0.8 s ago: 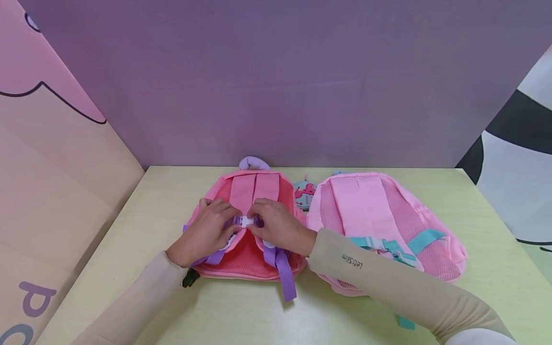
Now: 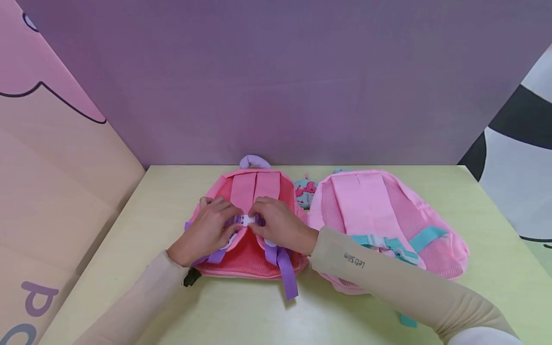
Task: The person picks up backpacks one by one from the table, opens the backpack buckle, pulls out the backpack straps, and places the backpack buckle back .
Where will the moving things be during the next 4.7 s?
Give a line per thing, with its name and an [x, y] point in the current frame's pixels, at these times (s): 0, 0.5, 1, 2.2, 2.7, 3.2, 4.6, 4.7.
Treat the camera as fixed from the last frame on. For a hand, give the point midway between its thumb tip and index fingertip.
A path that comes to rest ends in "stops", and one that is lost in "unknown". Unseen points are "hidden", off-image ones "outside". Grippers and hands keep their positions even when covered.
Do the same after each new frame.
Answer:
lilac plastic backpack buckle: [247, 219] [247, 220] [247, 220] [245, 220] [245, 220] [246, 220] [232, 219] [232, 219]
purple backpack chest strap: [237, 219] [237, 220] [236, 220] [236, 220] [235, 220] [236, 220] [224, 218] [223, 218]
right hand: [261, 222] [261, 222] [261, 222] [261, 220] [261, 220] [263, 220] [265, 233] [265, 235]

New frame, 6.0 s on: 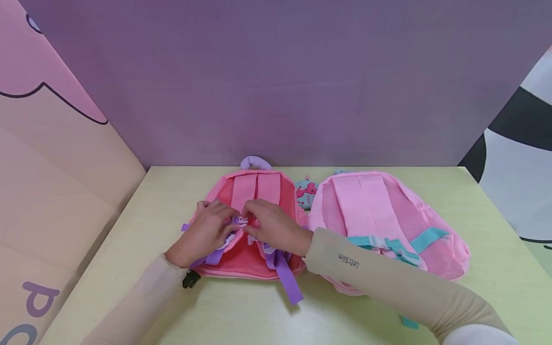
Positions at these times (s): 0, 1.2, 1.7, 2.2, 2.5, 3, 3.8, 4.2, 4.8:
lilac plastic backpack buckle: [241, 221] [245, 224] [246, 225] [247, 227] stops
purple backpack chest strap: [234, 220] [234, 227] [233, 228] [234, 229] [237, 233] [237, 235] [238, 236] [238, 237] [236, 231]
right hand: [256, 223] [258, 224] [259, 227] [260, 229] [259, 232] stops

